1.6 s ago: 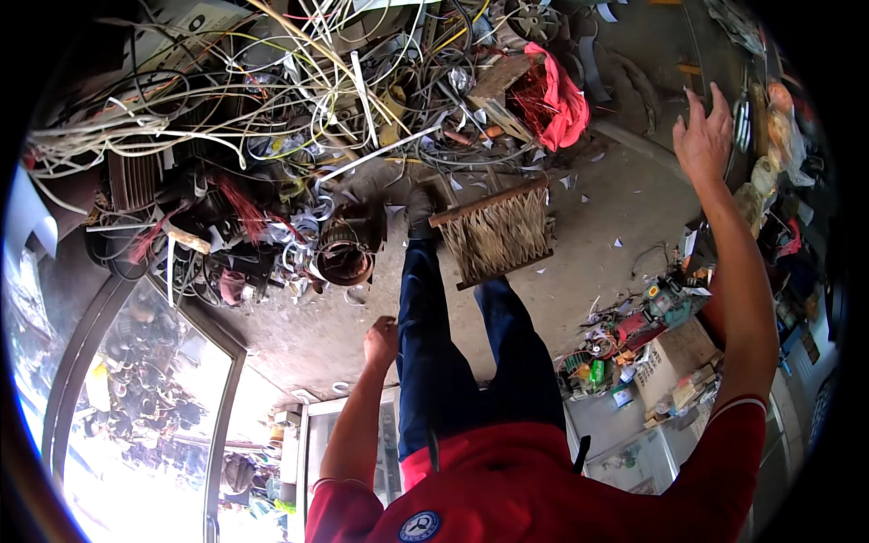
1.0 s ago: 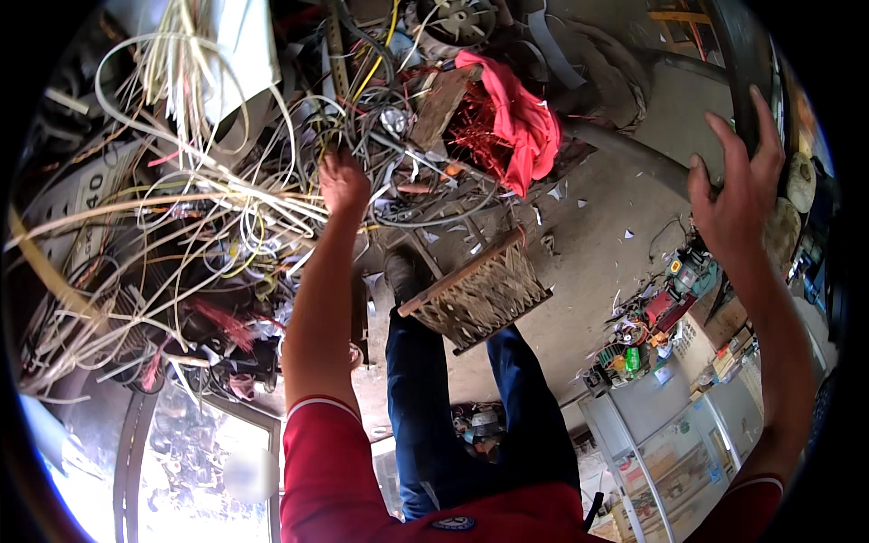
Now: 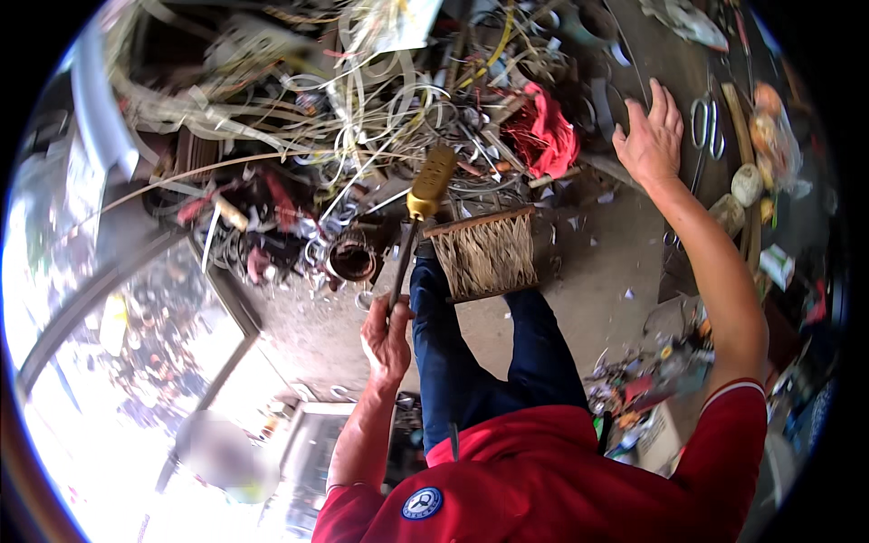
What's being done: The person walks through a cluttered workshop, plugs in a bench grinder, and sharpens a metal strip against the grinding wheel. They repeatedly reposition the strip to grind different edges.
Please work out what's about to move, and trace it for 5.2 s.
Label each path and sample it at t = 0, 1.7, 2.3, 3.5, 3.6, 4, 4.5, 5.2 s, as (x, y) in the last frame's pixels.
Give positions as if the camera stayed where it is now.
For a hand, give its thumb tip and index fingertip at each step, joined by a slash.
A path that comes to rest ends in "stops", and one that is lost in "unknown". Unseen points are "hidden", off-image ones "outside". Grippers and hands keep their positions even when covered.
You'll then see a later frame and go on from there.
yellow power strip: (432, 181) (609, 400) (608, 347) (612, 335) (612, 336) (611, 331) (591, 322) (595, 341)
black grinder plug with cord: hidden (640, 338) (640, 338) (629, 348) (629, 348) (627, 341) (617, 337) hidden
left hand: (402, 304)/(404, 304) (620, 402)/(621, 397) (643, 319)/(645, 311) (628, 344)/(626, 337) (628, 344)/(626, 337) (624, 338)/(627, 334) (620, 339)/(619, 333) (641, 393)/(628, 401)
right hand: (627, 128)/(634, 102) (588, 390)/(590, 375) (612, 351)/(610, 343) (617, 336)/(611, 337) (617, 337)/(611, 339) (615, 331)/(609, 337) (594, 322)/(587, 328) (618, 366)/(608, 369)

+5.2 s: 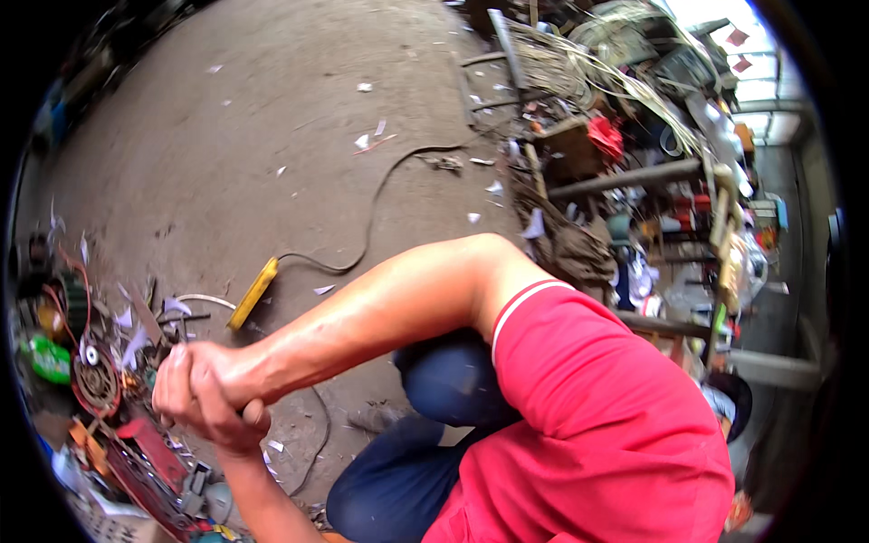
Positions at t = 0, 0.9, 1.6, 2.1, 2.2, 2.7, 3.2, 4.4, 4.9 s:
flat metal strip: hidden hidden hidden (499, 537) (480, 542) (378, 528) (319, 511) (280, 497) (279, 497)
left hand: (259, 409)/(202, 364) (393, 534)/(391, 532) (476, 466)/(462, 461) outside outside (397, 542)/(399, 535) (336, 524)/(339, 520) (297, 507)/(298, 501) (297, 506)/(298, 501)
right hand: (235, 346)/(219, 322) (668, 180)/(680, 175) (685, 184)/(684, 194) (529, 510)/(529, 497) (501, 521)/(506, 511) (351, 523)/(360, 516) (299, 498)/(301, 494) (264, 489)/(265, 484) (264, 492)/(267, 488)

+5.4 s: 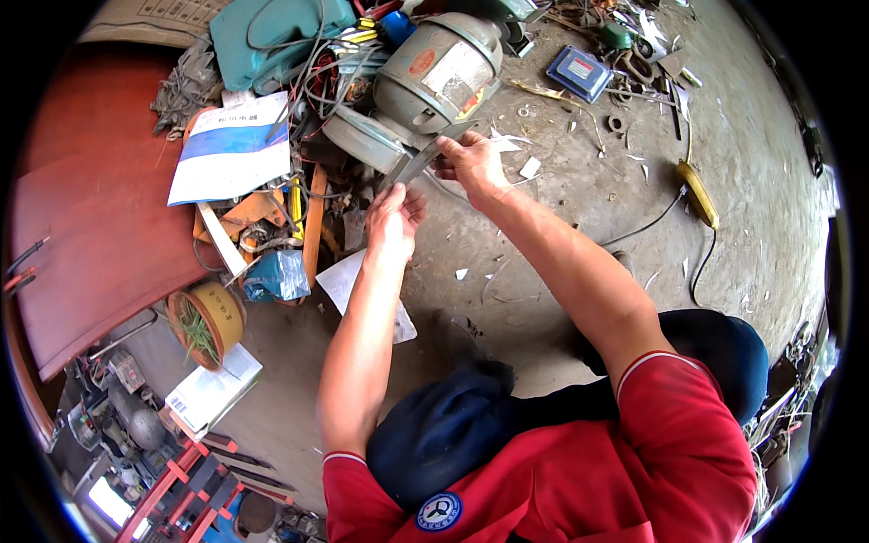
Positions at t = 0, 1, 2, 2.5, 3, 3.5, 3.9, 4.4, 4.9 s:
flat metal strip: (426, 157) (417, 159) (427, 152) (403, 170) (418, 155) (425, 148) (402, 163) (414, 155) (405, 167)
left hand: (399, 185)/(404, 185) (392, 190)/(398, 193) (407, 173)/(415, 176) (381, 198)/(389, 199) (393, 181)/(401, 182) (401, 172)/(411, 174) (379, 193)/(388, 193) (395, 174)/(404, 179) (389, 189)/(400, 192)
right hand: (440, 139)/(440, 143) (430, 141)/(430, 149) (442, 132)/(443, 135) (412, 163)/(411, 168) (432, 140)/(427, 141) (438, 131)/(436, 133) (414, 158)/(413, 156) (432, 136)/(433, 139) (420, 149)/(420, 149)

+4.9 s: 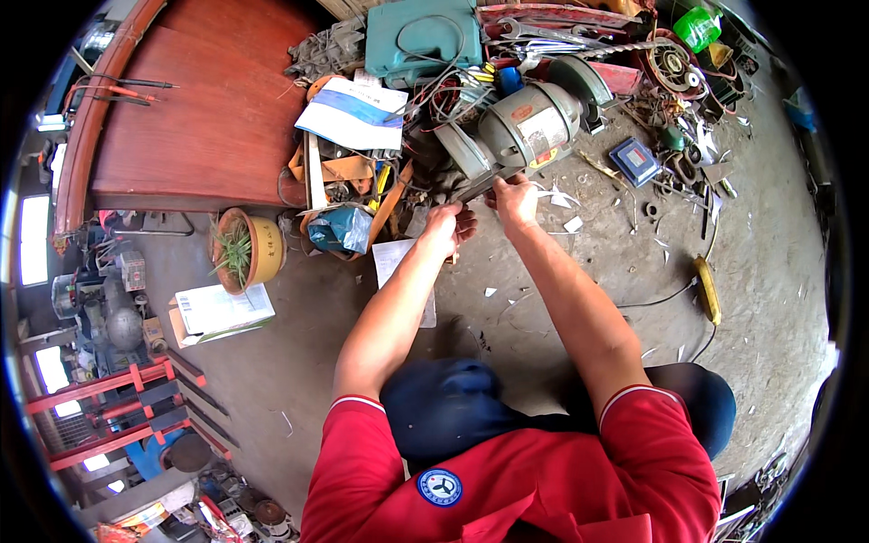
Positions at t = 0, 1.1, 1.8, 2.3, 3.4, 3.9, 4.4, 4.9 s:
flat metal strip: (478, 189) (478, 189) (504, 177) (482, 189) (480, 187) (475, 188) (479, 187) (488, 184)
left hand: (459, 202)/(466, 207) (459, 202)/(466, 208) (482, 189)/(489, 196) (459, 204)/(465, 210) (454, 198)/(460, 205) (450, 199)/(456, 207) (451, 199)/(457, 206) (461, 193)/(467, 200)
right hand: (496, 178)/(495, 179) (497, 179)/(496, 179) (524, 167)/(523, 170) (497, 180)/(497, 183) (499, 176)/(498, 182) (494, 177)/(494, 183) (496, 177)/(494, 184) (508, 174)/(504, 182)

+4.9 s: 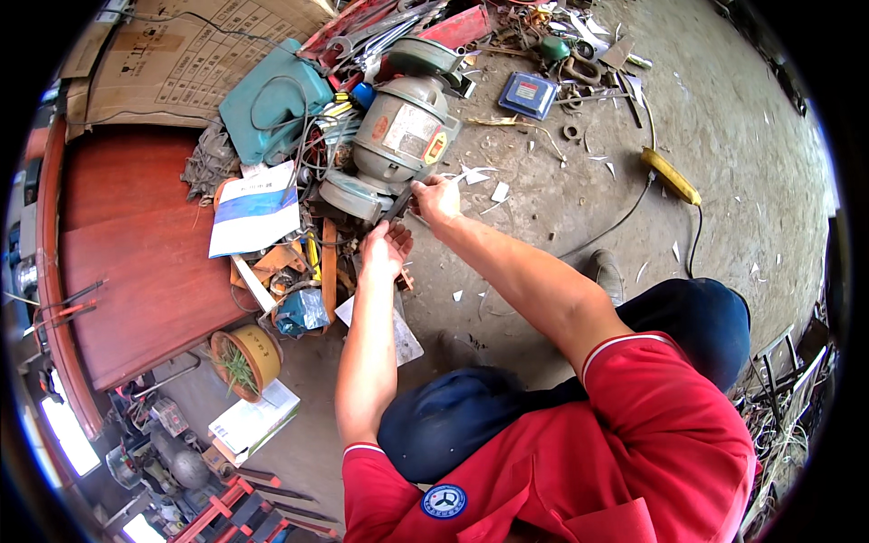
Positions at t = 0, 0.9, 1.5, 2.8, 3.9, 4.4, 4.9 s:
flat metal strip: (402, 201) (404, 197) (402, 199) (407, 229) (420, 213) (409, 202) (404, 205)
left hand: (384, 222)/(394, 225) (388, 216)/(396, 221) (384, 219)/(393, 222) (395, 259)/(395, 256) (401, 239)/(402, 240) (389, 237)/(391, 237) (383, 239)/(388, 241)
right hand: (414, 183)/(414, 192) (419, 178)/(420, 183) (415, 181)/(415, 188) (424, 211)/(420, 210) (431, 201)/(432, 202) (402, 217)/(404, 225) (398, 220)/(397, 226)

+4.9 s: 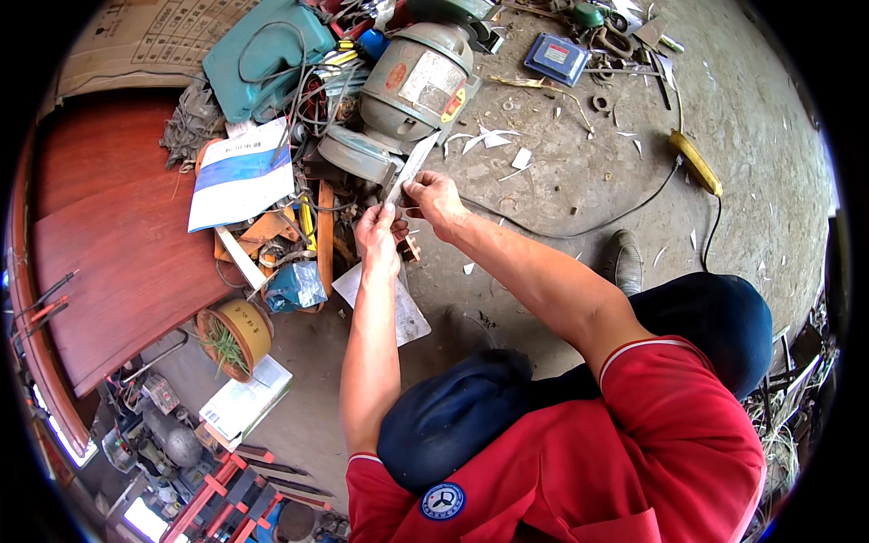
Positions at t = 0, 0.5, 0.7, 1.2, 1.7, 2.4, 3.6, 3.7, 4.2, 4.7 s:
flat metal strip: (413, 167) (414, 164) (413, 164) (414, 164) (414, 162) (413, 166) (428, 164) (430, 178) (418, 192) (409, 175)
right hand: (406, 183)/(405, 190) (405, 180)/(405, 189) (405, 180)/(405, 188) (405, 180)/(406, 187) (407, 177)/(410, 184) (405, 179)/(405, 187) (423, 176)/(426, 185) (429, 189)/(437, 191) (426, 183)/(428, 189) (421, 166)/(422, 171)

